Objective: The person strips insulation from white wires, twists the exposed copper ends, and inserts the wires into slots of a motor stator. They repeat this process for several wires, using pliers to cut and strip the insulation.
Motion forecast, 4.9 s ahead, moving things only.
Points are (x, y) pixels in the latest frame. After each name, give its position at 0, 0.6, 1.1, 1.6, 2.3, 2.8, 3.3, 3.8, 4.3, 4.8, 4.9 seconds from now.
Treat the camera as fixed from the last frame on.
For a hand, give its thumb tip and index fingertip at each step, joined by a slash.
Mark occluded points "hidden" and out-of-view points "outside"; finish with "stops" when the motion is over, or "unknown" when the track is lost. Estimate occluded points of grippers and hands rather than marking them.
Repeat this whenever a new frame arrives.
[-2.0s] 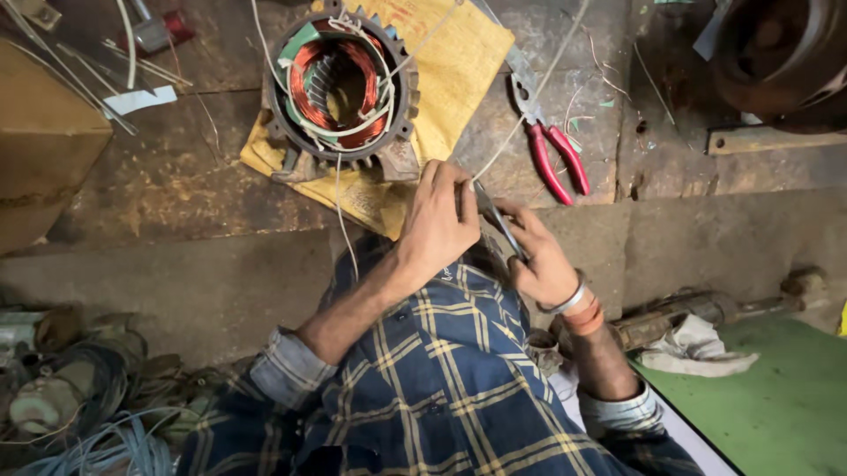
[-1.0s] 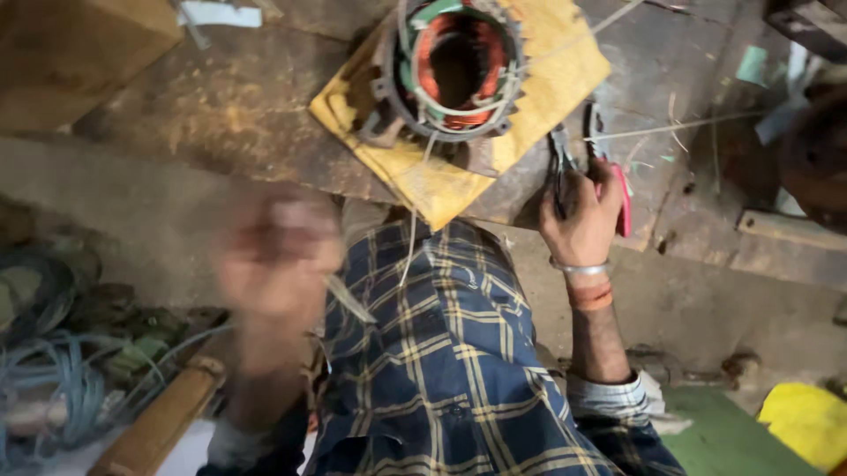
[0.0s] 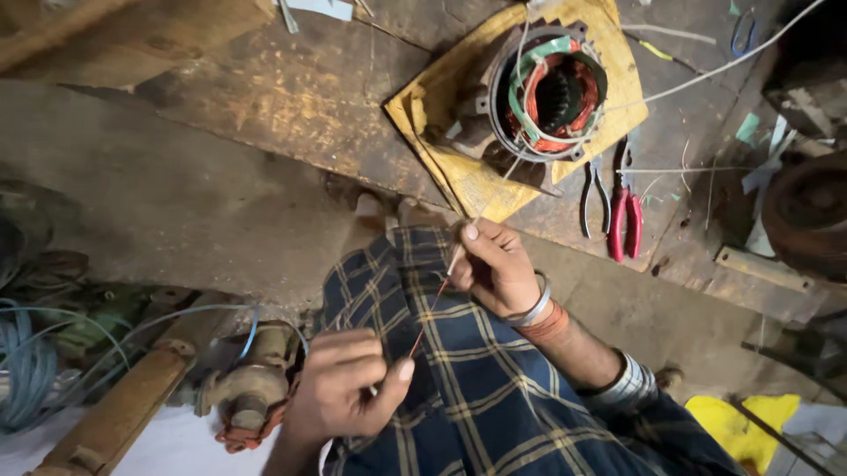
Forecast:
short white insulation sleeve: (326, 454) hidden hidden (337, 386) (317, 387) (317, 382) (332, 374) (371, 330) (387, 322) (352, 318) (350, 338)
white-sleeved copper lead wire: (470, 231) (503, 233) (545, 248) (520, 266) (508, 256) (508, 252) (535, 229) (533, 226) (539, 233) (545, 213) (544, 210)
left hand: (408, 357)/(360, 387) (326, 416)/(314, 422) (355, 365)/(351, 334) (464, 353)/(468, 322) (457, 347)/(457, 315) (457, 354)/(460, 332) (480, 366)/(467, 359) (502, 328)/(479, 341) (514, 330)/(491, 340) (487, 304)/(474, 287) (484, 326)/(475, 293)
right hand: (476, 234)/(468, 262) (438, 472)/(403, 462) (502, 349)/(496, 346) (542, 303)/(541, 296) (542, 279)/(544, 277) (533, 288)/(531, 282) (499, 337)/(494, 330) (536, 306)/(542, 298) (546, 314)/(553, 305) (495, 308)/(497, 299) (493, 308)/(491, 303)

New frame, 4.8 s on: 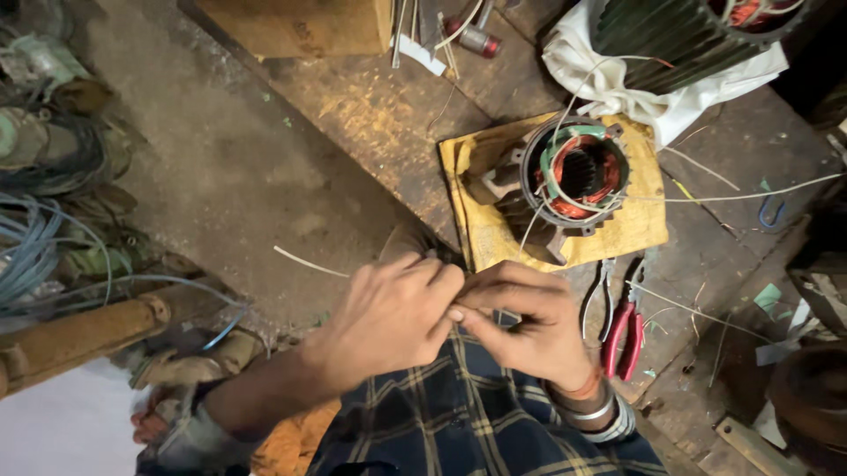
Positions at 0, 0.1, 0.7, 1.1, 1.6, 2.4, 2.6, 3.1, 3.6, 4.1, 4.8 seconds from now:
short white insulation sleeve: (324, 268) (314, 278) (288, 272) (291, 274) (425, 304) (417, 291) (409, 287) (437, 272) (435, 266) stops
left hand: (452, 314)/(445, 290) (441, 329)/(444, 290) (413, 313)/(419, 296) (419, 312)/(423, 301) (417, 314)/(411, 301) (410, 304)/(400, 295) (407, 297)/(398, 287) (430, 279)/(426, 268) (418, 281)/(422, 262) (424, 275)/(423, 267) (438, 264)/(427, 266)
right hand: (457, 315)/(462, 305) (456, 317)/(456, 309) (460, 324)/(461, 315) (455, 338)/(452, 311) (450, 330)/(448, 319) (429, 305)/(426, 292) (438, 303)/(432, 290) (452, 279)/(450, 269) (448, 269)/(455, 264) (450, 270)/(455, 264) (445, 268)/(447, 263)

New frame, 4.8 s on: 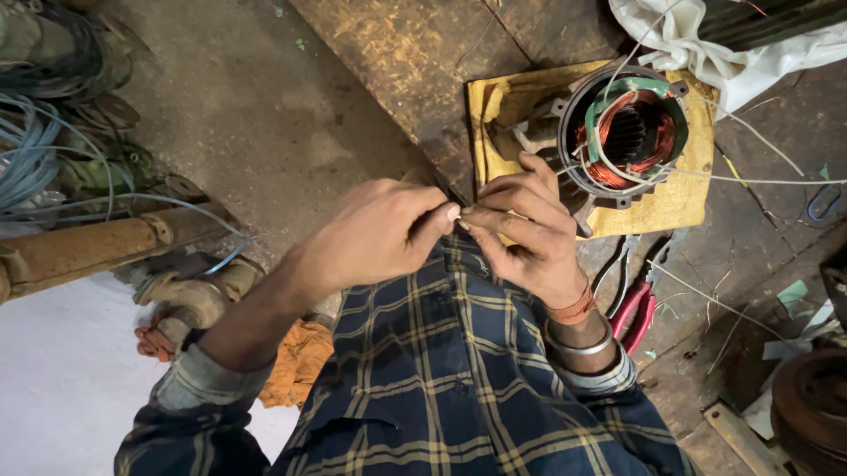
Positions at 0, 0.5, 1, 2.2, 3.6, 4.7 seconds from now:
short white insulation sleeve: (458, 217) (456, 218) (461, 206) (382, 225) (375, 293) (396, 286)
white-sleeved copper lead wire: (568, 169) (574, 164) (577, 151) hidden (531, 203) (532, 204)
left hand: (456, 216)/(443, 216) (435, 232)/(434, 221) (445, 219)/(433, 216) (224, 266)/(224, 274) (243, 342)/(208, 403) (245, 345)/(198, 398)
right hand: (462, 221)/(466, 216) (475, 221)/(478, 214) (479, 219)/(482, 208) (486, 205)/(488, 196) (379, 304)/(372, 285) (375, 336)/(347, 294)

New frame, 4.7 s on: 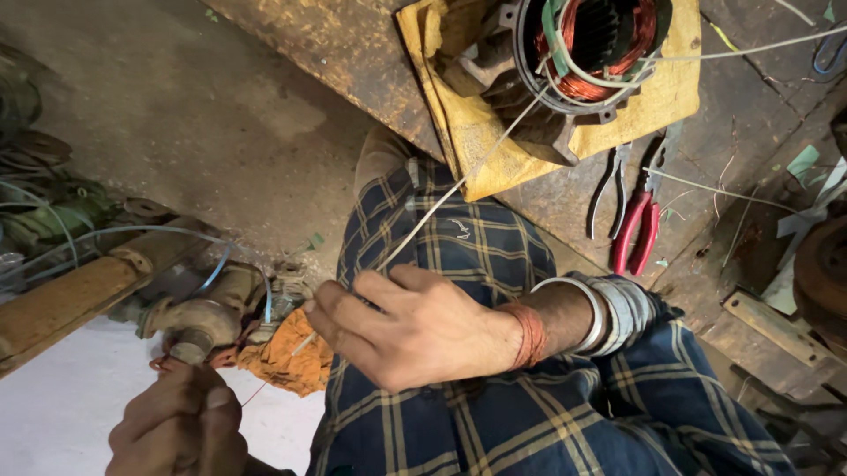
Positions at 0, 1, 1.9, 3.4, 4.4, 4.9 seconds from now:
short white insulation sleeve: (371, 276) (367, 277) (382, 264) (402, 258) (408, 240) (411, 221)
left hand: (229, 378)/(193, 449) (221, 370)/(191, 435) (223, 317)/(231, 342) (221, 364)/(221, 392) (218, 377)/(215, 399) (211, 340)/(190, 317)
right hand: (362, 336)/(315, 303) (382, 295)/(360, 278) (402, 238)/(381, 258) (393, 262)/(378, 280) (486, 151)/(452, 184) (494, 155)/(462, 163)

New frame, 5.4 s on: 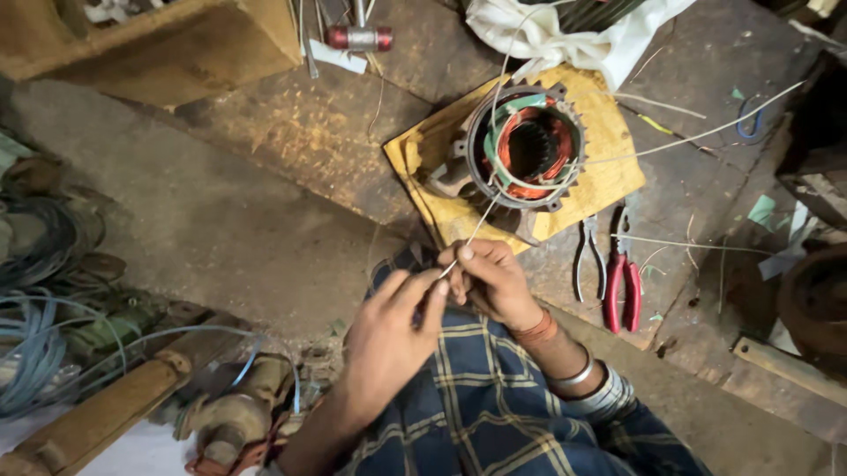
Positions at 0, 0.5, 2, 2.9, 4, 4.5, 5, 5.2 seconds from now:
long white insulation sleeve: (693, 245) (693, 245) (693, 245) (670, 244) hidden (394, 120) (416, 101) (416, 101)
short white insulation sleeve: (450, 267) (450, 258) (445, 259) (650, 235) (576, 273) (688, 231) (664, 180) (692, 200)
white-sleeved copper lead wire: (476, 227) (478, 219) (471, 236) (473, 225) (454, 257) stops
left hand: (448, 287)/(443, 267) (292, 397)/(286, 386) (470, 357)/(486, 346) (461, 260)/(460, 239) (92, 258)/(69, 225) (339, 141)/(359, 128) (467, 132)/(450, 101) (497, 106)/(494, 94)
right hand: (467, 249)/(445, 259) (470, 233)/(454, 248) (482, 298)/(475, 306) (671, 248)/(673, 232) (568, 293)/(558, 299) (674, 245)/(673, 228) (644, 198)/(639, 179) (652, 205)/(651, 185)

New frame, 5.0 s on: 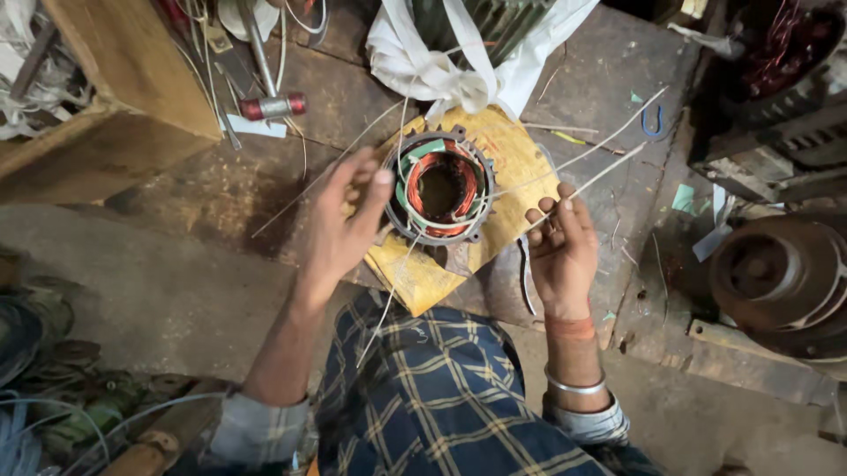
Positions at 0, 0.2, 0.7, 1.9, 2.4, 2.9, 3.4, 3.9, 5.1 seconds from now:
short white insulation sleeve: (582, 188) (611, 202) (619, 180) (346, 115) (298, 159) (281, 165) (625, 98) (595, 157) (544, 69)
white-sleeved copper lead wire: (404, 112) (413, 108) (345, 99) (289, 191) (308, 173) (288, 169) (278, 169) stops
left hand: (384, 180)/(367, 152) (409, 151)/(408, 138) (382, 194)/(376, 183) (259, 189)/(250, 164) (255, 163)/(246, 136) (249, 172)/(237, 151) (474, 204)/(460, 188) (503, 116)/(501, 106) (474, 122)/(483, 102)
right hand: (568, 207)/(562, 189) (577, 213)/(574, 194) (575, 206)/(572, 185) (385, 172)/(377, 147) (367, 181)/(354, 168) (371, 185)/(355, 174) (623, 123)/(617, 101) (568, 172)/(564, 162) (499, 118)/(504, 100)

